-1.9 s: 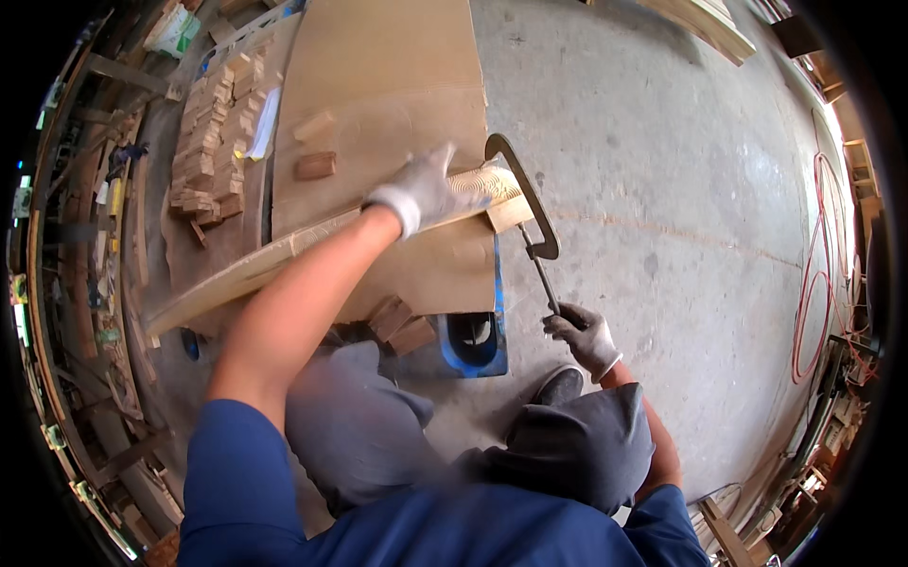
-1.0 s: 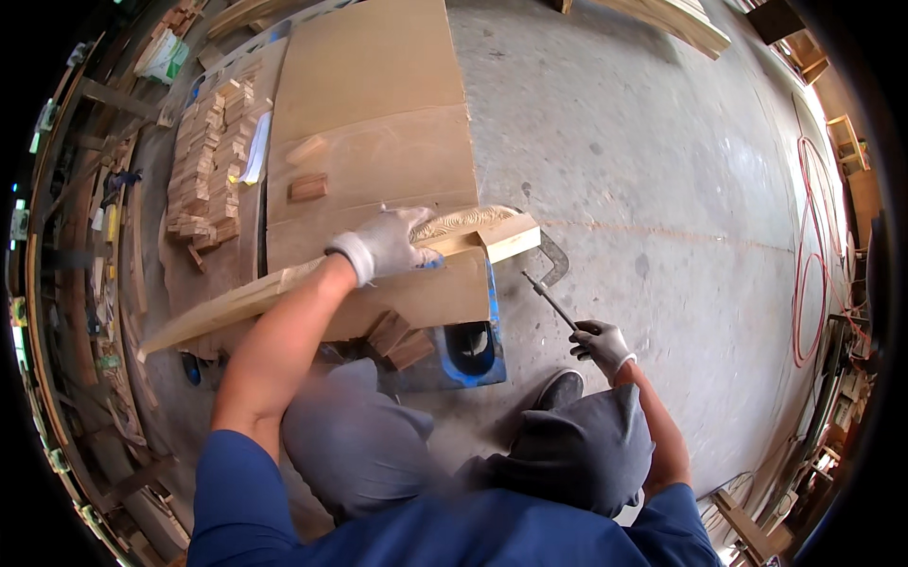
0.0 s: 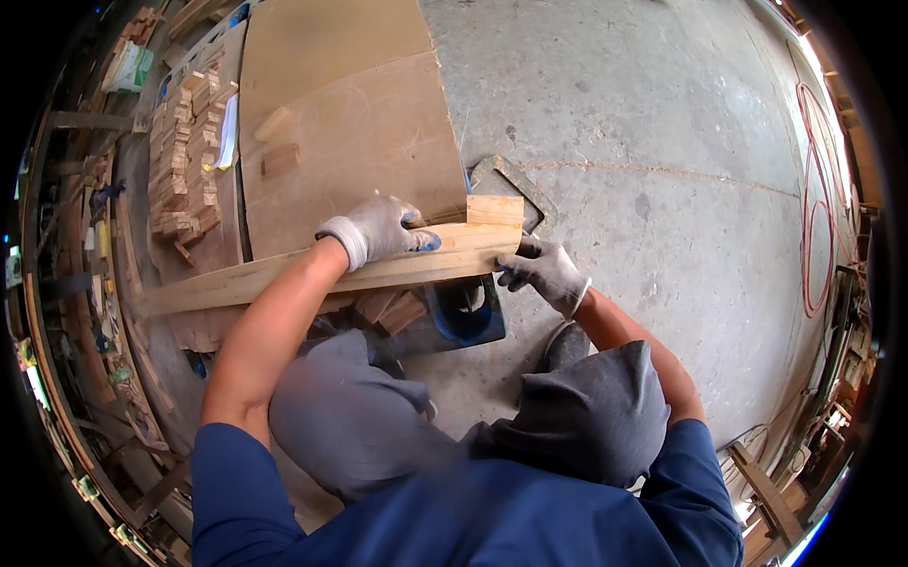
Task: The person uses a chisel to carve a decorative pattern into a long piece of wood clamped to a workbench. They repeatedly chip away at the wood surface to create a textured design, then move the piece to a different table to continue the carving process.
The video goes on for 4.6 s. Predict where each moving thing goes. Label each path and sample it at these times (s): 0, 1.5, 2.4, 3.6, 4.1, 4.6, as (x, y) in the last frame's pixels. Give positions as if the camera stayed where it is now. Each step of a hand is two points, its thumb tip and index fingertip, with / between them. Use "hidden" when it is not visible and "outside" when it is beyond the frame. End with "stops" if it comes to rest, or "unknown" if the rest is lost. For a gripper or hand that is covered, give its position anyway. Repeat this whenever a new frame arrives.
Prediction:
metal C-clamp: (522, 187) (522, 187) (554, 210) (440, 235) (446, 215) (473, 192)
long carved wooden board with end block: (340, 269) (341, 261) (335, 245) (365, 231) (363, 225) (346, 216)
left hand: (432, 243)/(414, 233) (483, 265)/(488, 178) (437, 241)/(440, 176) (479, 133)/(483, 133) (475, 128)/(473, 125) (478, 121)/(477, 123)
right hand: (500, 257)/(497, 254) (496, 251)/(493, 247) (561, 237)/(571, 237) (482, 284)/(476, 303) (488, 287)/(486, 300) (493, 269)/(488, 275)

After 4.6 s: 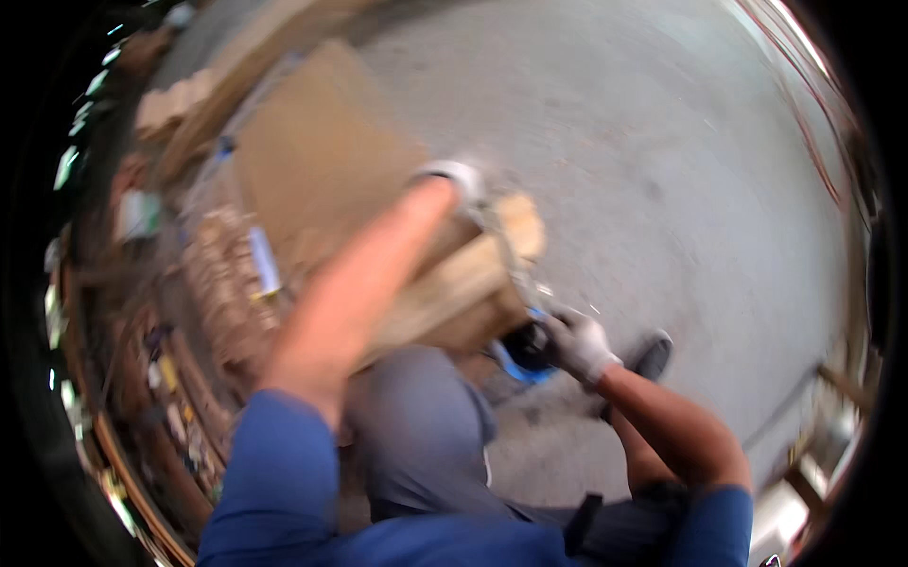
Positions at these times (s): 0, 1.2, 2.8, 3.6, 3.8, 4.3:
metal C-clamp: (508, 258) (657, 306) (623, 270) stops
long carved wooden board with end block: (404, 312) (413, 337) (467, 330) stops
left hand: (489, 192)/(489, 193) (500, 323)/(496, 266) (608, 192)/(594, 201) (610, 185)/(608, 188) (610, 189)/(605, 194) (615, 189)/(603, 198)
right hand: (547, 320)/(545, 326) (636, 338)/(618, 341) (601, 323)/(594, 331) (603, 342)/(617, 342) (598, 342)/(608, 340) (602, 342)/(610, 341)

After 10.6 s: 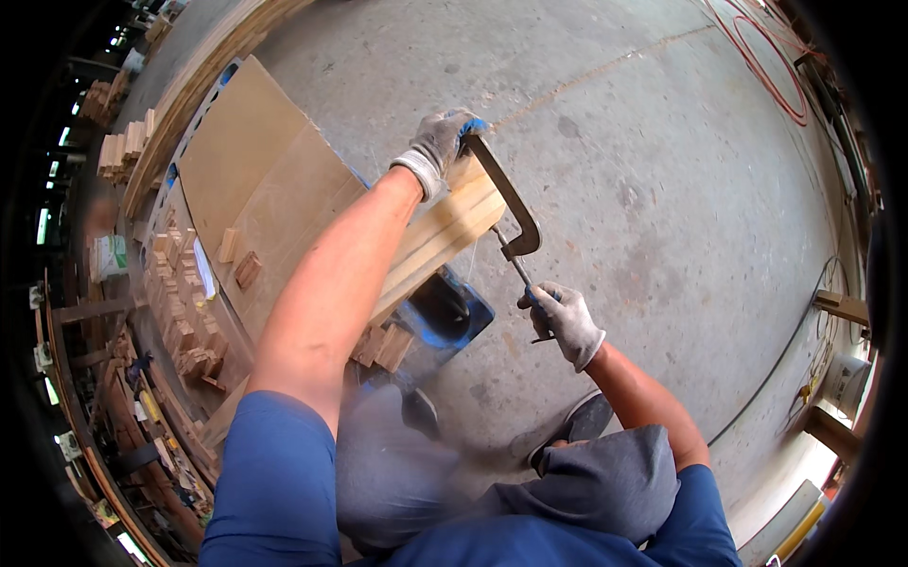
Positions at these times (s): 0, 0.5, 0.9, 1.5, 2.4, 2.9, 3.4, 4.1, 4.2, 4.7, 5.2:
metal C-clamp: (515, 206) (513, 205) (535, 204) (533, 223) (512, 245) (519, 238) (528, 249) (532, 255) stops
long carved wooden board with end block: (372, 291) (372, 291) (372, 291) (372, 291) (372, 291) (372, 291) (345, 307) (342, 308) (341, 309) (343, 306) (359, 294)
left hand: (479, 117)/(480, 126) (492, 237)/(488, 241) (475, 213)/(495, 219) (521, 213)/(528, 226) (512, 235)/(503, 224) (519, 246)/(517, 240) (457, 264)/(411, 204) (457, 269)/(432, 206) (457, 270)/(431, 207) (461, 264)/(420, 187) (494, 246)/(452, 157)
right hand: (533, 286)/(523, 306) (531, 289)/(522, 305) (525, 287)/(518, 305) (555, 278)/(557, 292) (534, 285)/(538, 290) (543, 287)/(542, 302) (573, 307)/(558, 318) (566, 326)/(574, 326) stops

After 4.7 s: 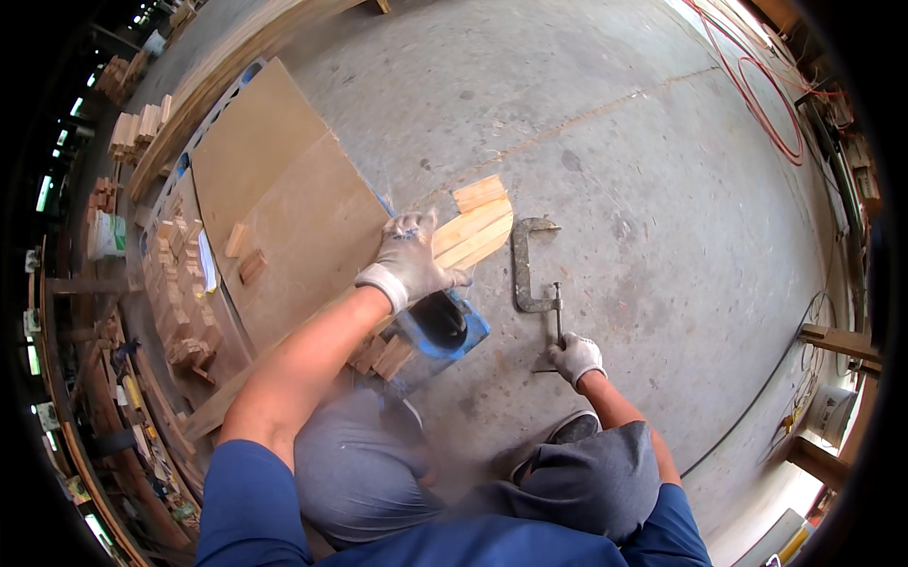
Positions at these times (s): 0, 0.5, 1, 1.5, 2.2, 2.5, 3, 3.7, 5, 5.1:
left hand: (462, 281)/(429, 204) (494, 266)/(462, 179) (492, 258)/(465, 179) (472, 253)/(436, 207) (474, 261)/(447, 231) (460, 242)/(437, 210) (451, 244)/(452, 229) (458, 265)/(436, 200) (448, 266)/(437, 201) (449, 267)/(437, 202)

